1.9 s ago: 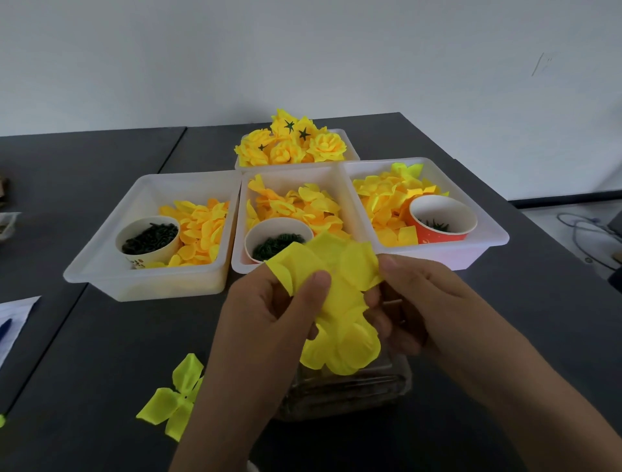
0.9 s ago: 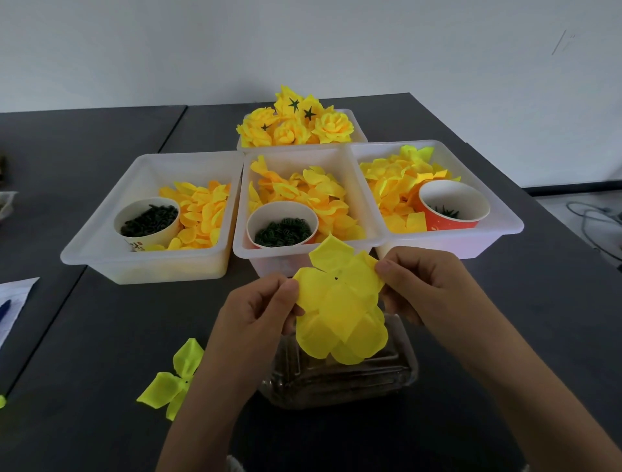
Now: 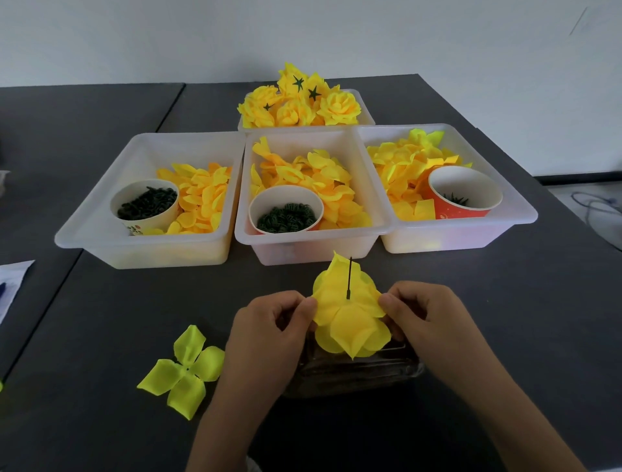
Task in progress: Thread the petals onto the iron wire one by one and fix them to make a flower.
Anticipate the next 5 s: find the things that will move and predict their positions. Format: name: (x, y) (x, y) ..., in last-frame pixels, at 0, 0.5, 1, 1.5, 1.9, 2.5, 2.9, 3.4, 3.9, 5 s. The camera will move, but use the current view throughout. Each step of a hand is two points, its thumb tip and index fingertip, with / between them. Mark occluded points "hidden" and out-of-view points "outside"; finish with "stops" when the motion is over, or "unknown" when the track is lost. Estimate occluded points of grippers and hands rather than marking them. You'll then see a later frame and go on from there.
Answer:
yellow four-lobed fabric petal layer: (348, 301) (353, 316) stops
yellow four-lobed fabric petal layer: (187, 371) (187, 371) (149, 326) (327, 260) (359, 285) (373, 283) (360, 277) (342, 296) (375, 266) (344, 256)
left hand: (315, 295)/(316, 324) (160, 323)/(145, 321) (178, 325)/(162, 336) (355, 278)/(370, 245) (326, 224)/(321, 268) (289, 236)/(328, 228) (313, 265)/(309, 228) (313, 254)/(315, 242) (330, 369)/(360, 290) (354, 246)/(308, 173)
right hand: (377, 295)/(383, 321) (443, 282)/(430, 301) (452, 284)/(440, 300) (359, 229)/(345, 247) (388, 233)/(414, 276) (415, 233)/(414, 274) (391, 233)/(398, 261) (381, 261)/(400, 295) (398, 263)/(388, 266) (358, 157)/(386, 230)

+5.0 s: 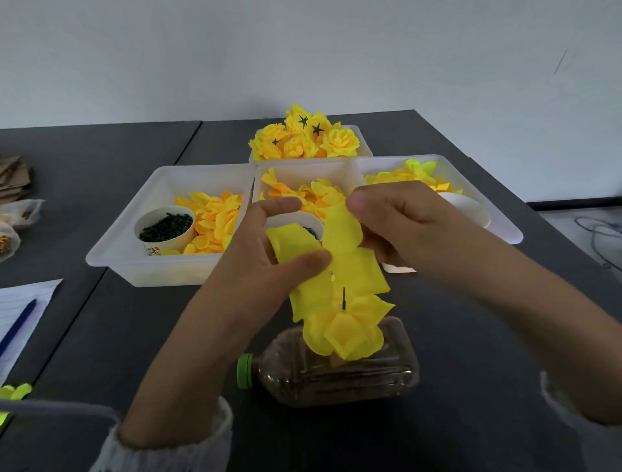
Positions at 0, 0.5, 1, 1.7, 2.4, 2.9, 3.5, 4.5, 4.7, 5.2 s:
yellow four-lobed fabric petal layer: (330, 261) (330, 261) (347, 276) (345, 276) (340, 303) (353, 305) stops
yellow four-lobed fabric petal layer: hidden hidden hidden hidden hidden hidden hidden (317, 257) (332, 243) (340, 273)
left hand: (343, 257)/(307, 199) (300, 255)/(302, 296) (324, 278)/(311, 318) (318, 282)/(313, 320) (325, 315)/(313, 342) (291, 309)/(290, 353) (282, 311)/(286, 340) (322, 256)/(325, 253) (327, 239)/(338, 279) (304, 260)/(315, 301)
right hand: (343, 186)/(367, 244) (370, 226)/(370, 264) (372, 244)/(379, 276) (368, 244)/(374, 275) (360, 285)/(379, 312) (404, 229)/(403, 254) (398, 213)/(403, 210) (363, 227)/(361, 262) (367, 233)/(379, 274) (373, 240)/(386, 284)

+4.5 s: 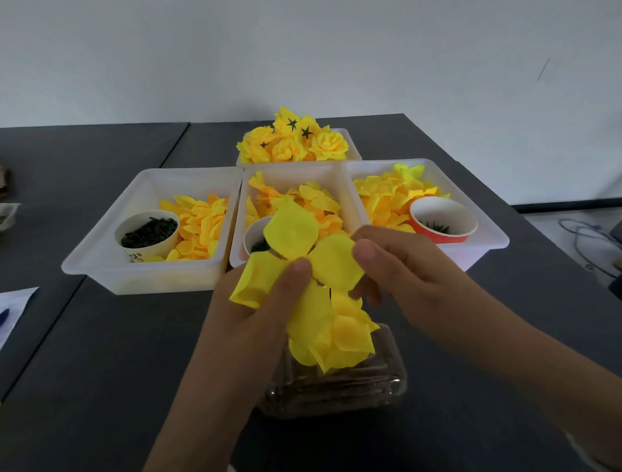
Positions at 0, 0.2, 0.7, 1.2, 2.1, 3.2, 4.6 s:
yellow four-lobed fabric petal layer: (299, 268) (315, 252) (326, 281) (332, 288) (336, 284) (334, 288) (331, 320)
left hand: (304, 267)/(309, 263) (309, 249)/(321, 291) (288, 270)/(298, 312) (291, 274)/(295, 333) (297, 277)/(305, 314) (296, 280)/(298, 321) (294, 315)/(287, 346)
right hand: (346, 237)/(344, 273) (351, 242)/(364, 285) (359, 248)/(372, 293) (360, 263)/(376, 298) (364, 251)/(374, 293) (358, 262)/(378, 299) (367, 301)/(379, 334)

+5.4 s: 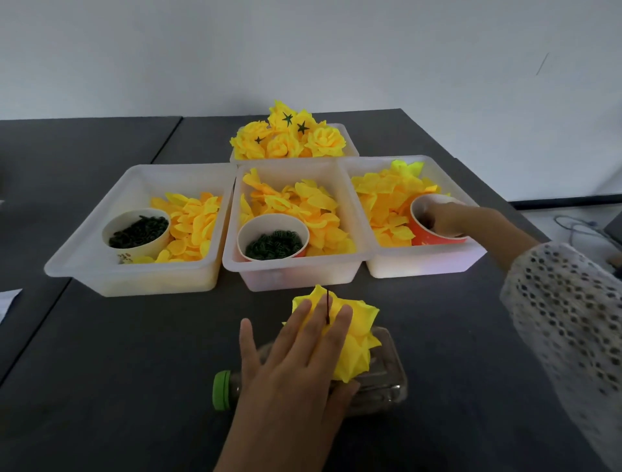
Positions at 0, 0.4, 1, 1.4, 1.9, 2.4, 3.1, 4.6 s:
green star-shaped plastic calyx: hidden hidden hidden (318, 279) (319, 292) (322, 300) (324, 322) (328, 326)
left hand: (354, 383)/(341, 314) (336, 360)/(352, 325) (361, 371)/(350, 316) (353, 371)/(351, 321) (353, 368)/(350, 325) (354, 368)/(352, 318) (361, 390)/(360, 337) (322, 323)/(320, 319)
right hand: (417, 226)/(413, 229) (433, 219)/(426, 217) (384, 200)/(374, 192) (317, 264)/(290, 249) (325, 273)/(315, 266) (325, 317)/(318, 307) (313, 318)/(317, 315) (327, 319)/(328, 321)

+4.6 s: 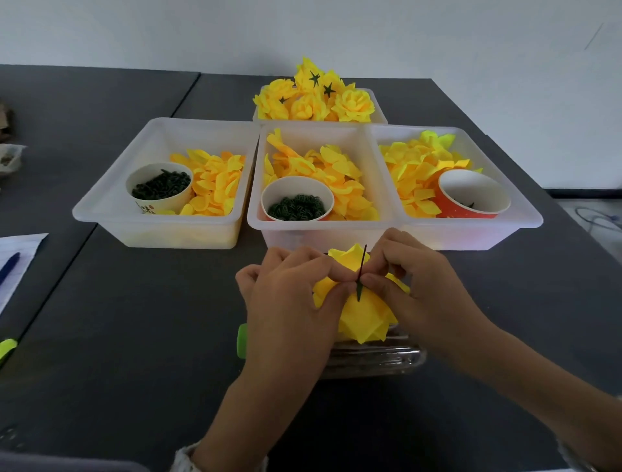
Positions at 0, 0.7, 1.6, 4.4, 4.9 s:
yellow fabric rose head: (363, 308) (363, 308) (458, 176) hidden hidden
left hand: (353, 282)/(352, 278) (348, 290)/(350, 294) (278, 246)/(303, 241) unknown
right hand: (357, 279)/(360, 281) (356, 288)/(368, 294) (454, 168)/(455, 164) unknown

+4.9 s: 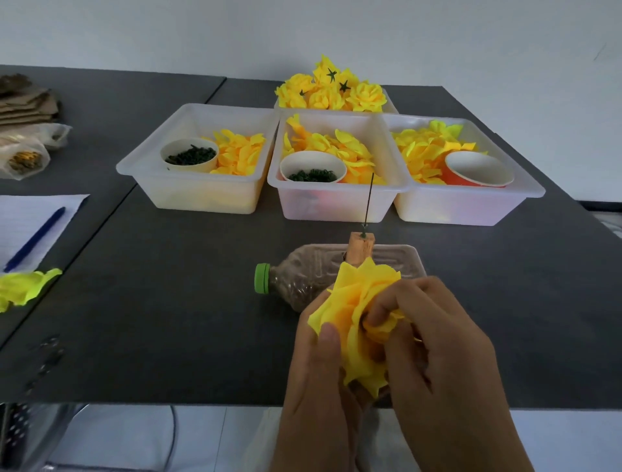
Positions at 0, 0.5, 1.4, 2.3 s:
yellow fabric rose head: hidden hidden (362, 270) (378, 282)

